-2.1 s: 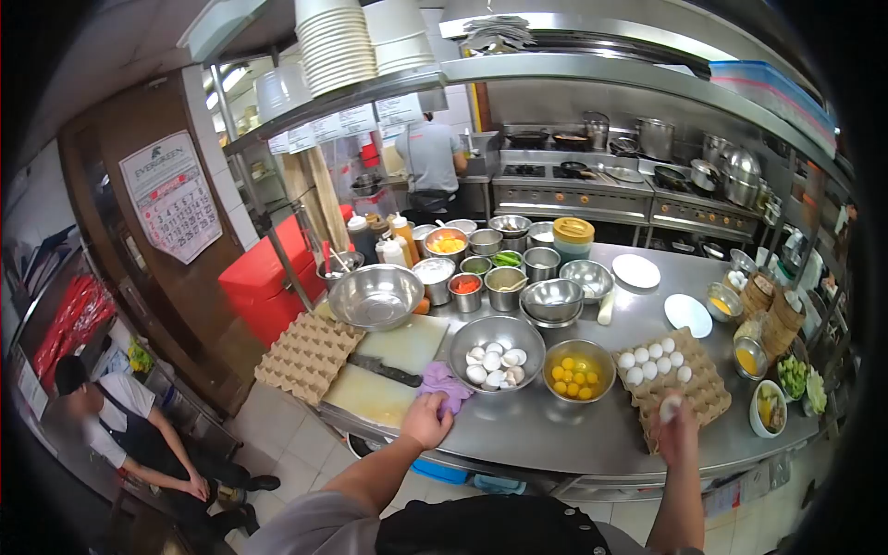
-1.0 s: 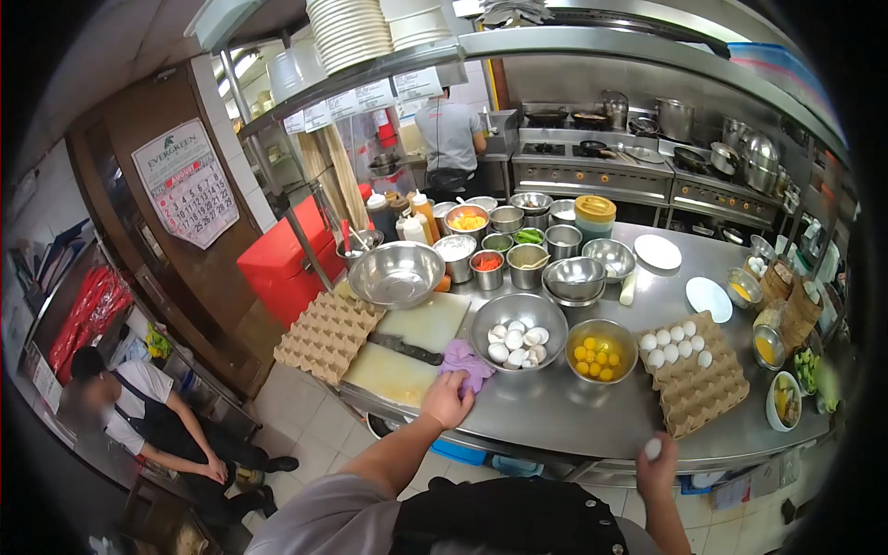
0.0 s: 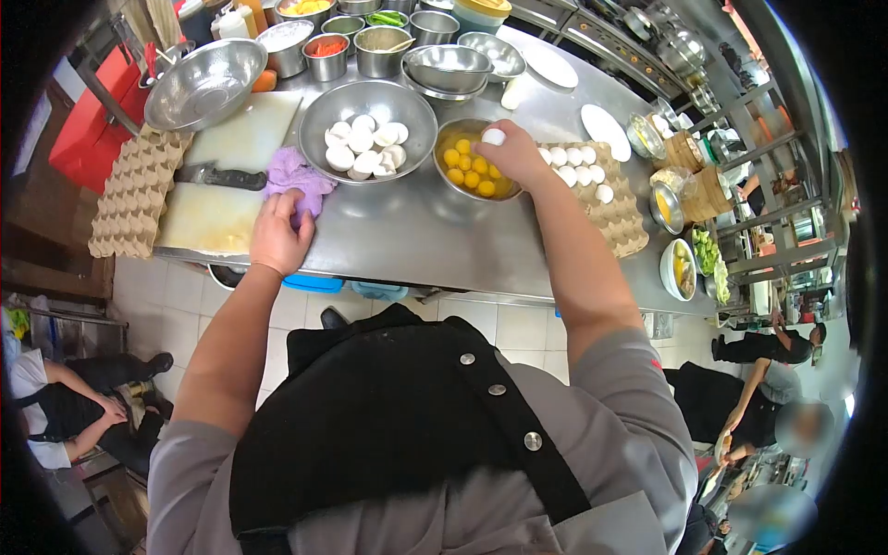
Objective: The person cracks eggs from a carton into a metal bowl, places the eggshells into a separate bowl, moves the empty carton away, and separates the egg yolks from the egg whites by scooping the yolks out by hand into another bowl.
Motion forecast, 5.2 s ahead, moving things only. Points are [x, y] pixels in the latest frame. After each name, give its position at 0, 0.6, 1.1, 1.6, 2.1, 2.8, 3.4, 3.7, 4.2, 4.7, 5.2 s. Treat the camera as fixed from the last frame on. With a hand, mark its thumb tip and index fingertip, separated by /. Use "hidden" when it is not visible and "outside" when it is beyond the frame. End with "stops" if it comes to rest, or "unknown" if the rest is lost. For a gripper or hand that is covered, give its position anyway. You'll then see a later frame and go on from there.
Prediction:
white egg: [494, 137] [528, 99] hidden hidden hidden hidden hidden hidden hidden hidden hidden
white egg: [583, 175] [583, 175] [583, 175] [580, 174] [606, 184] [558, 260] [525, 145] [516, 143] [510, 138] [505, 133] [538, 27]
right hand: [472, 148]/[488, 135] [501, 111]/[519, 97] [511, 78]/[519, 65] [584, 179]/[588, 167] [615, 184]/[602, 180] [541, 261]/[565, 243] [508, 158]/[523, 139] [500, 155]/[513, 139] [495, 149]/[509, 133] [488, 142]/[506, 128] [498, 23]/[514, 12]

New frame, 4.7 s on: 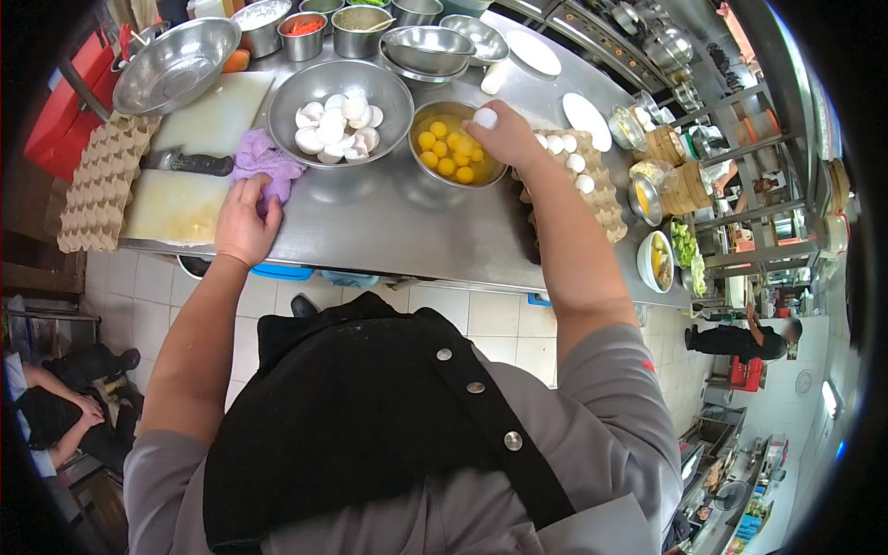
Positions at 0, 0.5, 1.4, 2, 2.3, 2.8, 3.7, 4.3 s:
white egg: [484, 118] [534, 9] hidden hidden hidden hidden hidden hidden
white egg: [584, 183] [585, 182] [588, 179] [538, 273] [538, 260] [487, 126] [518, 95] hidden
right hand: [467, 126]/[486, 113] [489, 1]/outside [584, 177]/[598, 170] [526, 274]/[553, 250] [523, 258]/[543, 240] [472, 137]/[483, 118] [491, 102]/[508, 93] [560, 83]/[562, 92]

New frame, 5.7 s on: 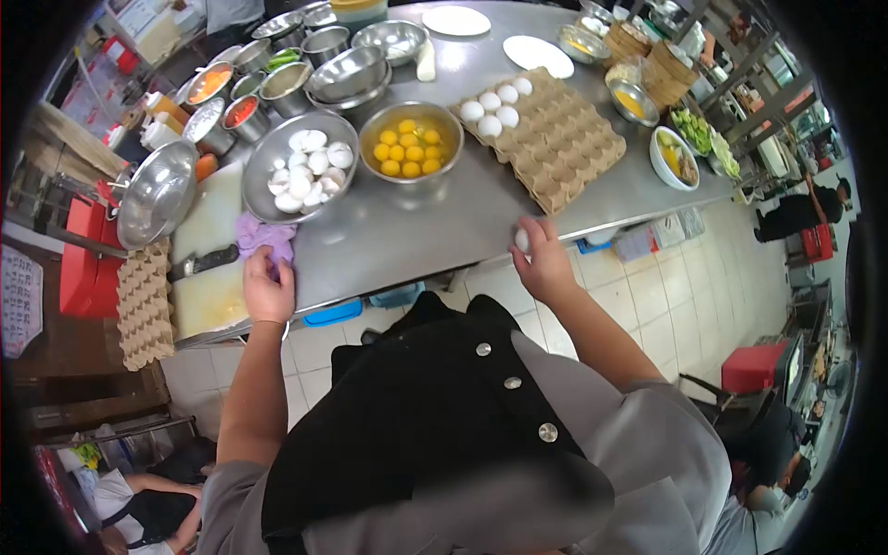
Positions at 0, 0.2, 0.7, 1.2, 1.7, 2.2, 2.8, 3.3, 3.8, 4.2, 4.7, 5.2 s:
white egg: [523, 240] [519, 184] [412, 98] [411, 107] [409, 109] [320, 47] hidden hidden hidden hidden hidden hidden
white egg: [508, 94] [508, 94] [508, 94] [508, 94] [508, 94] [508, 94] [508, 94] [506, 94] [551, 127] [537, 241] [486, 136] [420, 117]
right hand: [518, 249]/[525, 222] [499, 194]/[509, 167] [394, 120]/[404, 100] [391, 124]/[406, 112] [393, 127]/[410, 113] [291, 76]/[318, 47] [395, 61]/[394, 66] [503, 95]/[516, 95] [558, 112]/[536, 114] [526, 250]/[539, 218] [467, 152]/[472, 130] [409, 136]/[418, 113]

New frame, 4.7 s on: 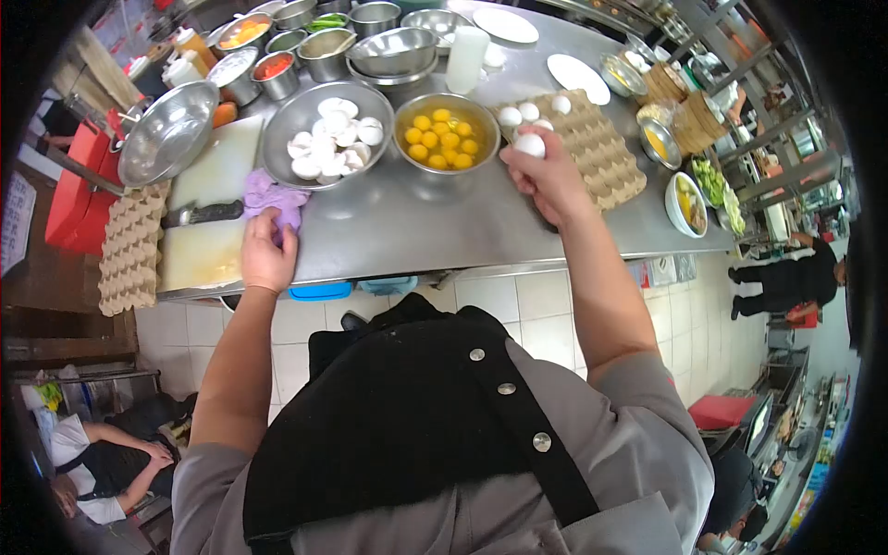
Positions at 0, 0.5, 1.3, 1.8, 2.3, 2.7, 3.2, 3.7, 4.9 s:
white egg: [529, 146] [459, 111] [455, 109] [462, 96] outside hidden hidden hidden hidden
white egg: [561, 104] [561, 104] [561, 104] [561, 104] [561, 104] [561, 104] [561, 104] [570, 86] [535, 135]
right hand: [507, 157]/[513, 137] [446, 128]/[459, 107] [438, 118]/[450, 116] [446, 102]/[451, 100] outside [337, 69]/[347, 57] [576, 101]/[585, 100] [566, 85]/[573, 83] [514, 143]/[519, 128]

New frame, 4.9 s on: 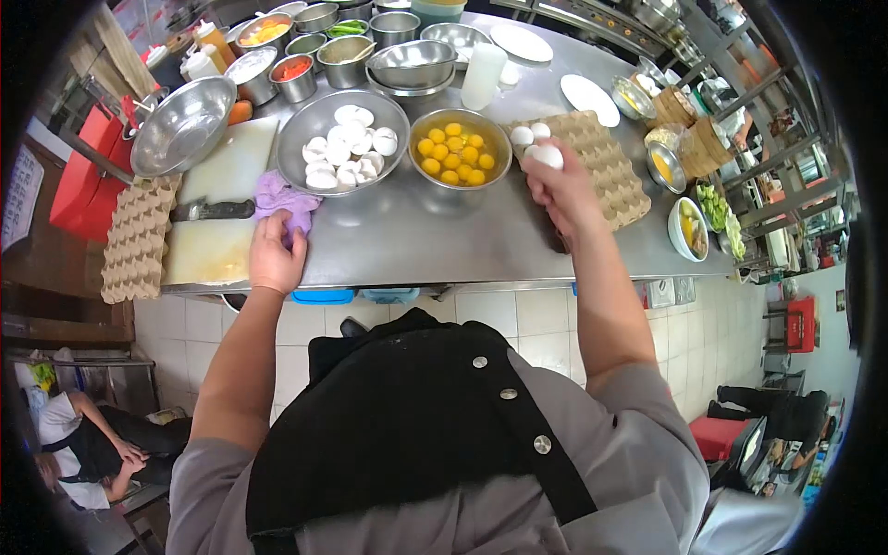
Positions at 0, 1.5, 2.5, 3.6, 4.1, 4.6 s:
white egg: [547, 157] [492, 70] hidden hidden hidden hidden
white egg: [535, 155] [535, 155] [534, 152] [552, 202] [486, 126] [481, 124]
right hand: [526, 163]/[531, 149] [471, 89]/[486, 70] [534, 160]/[544, 146] [534, 211]/[544, 187] [469, 139]/[480, 124] [464, 134]/[481, 119]

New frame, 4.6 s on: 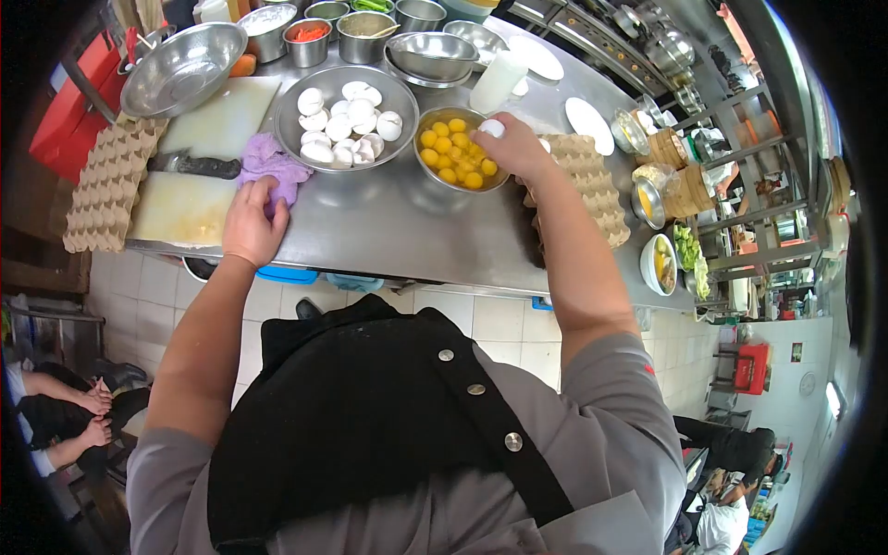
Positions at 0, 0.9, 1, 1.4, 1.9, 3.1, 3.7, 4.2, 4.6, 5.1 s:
white egg: [551, 168] [551, 168] [551, 168] [567, 162] [544, 282] [490, 125] [501, 107] outside hidden hidden
right hand: [474, 135]/[490, 123] [541, 119]/[551, 117] [548, 153]/[557, 147] [574, 158]/[567, 155] [530, 288]/[552, 265] [470, 136]/[486, 121] [478, 115]/[494, 103] outside [539, 131]/[551, 117] [517, 154]/[532, 145]

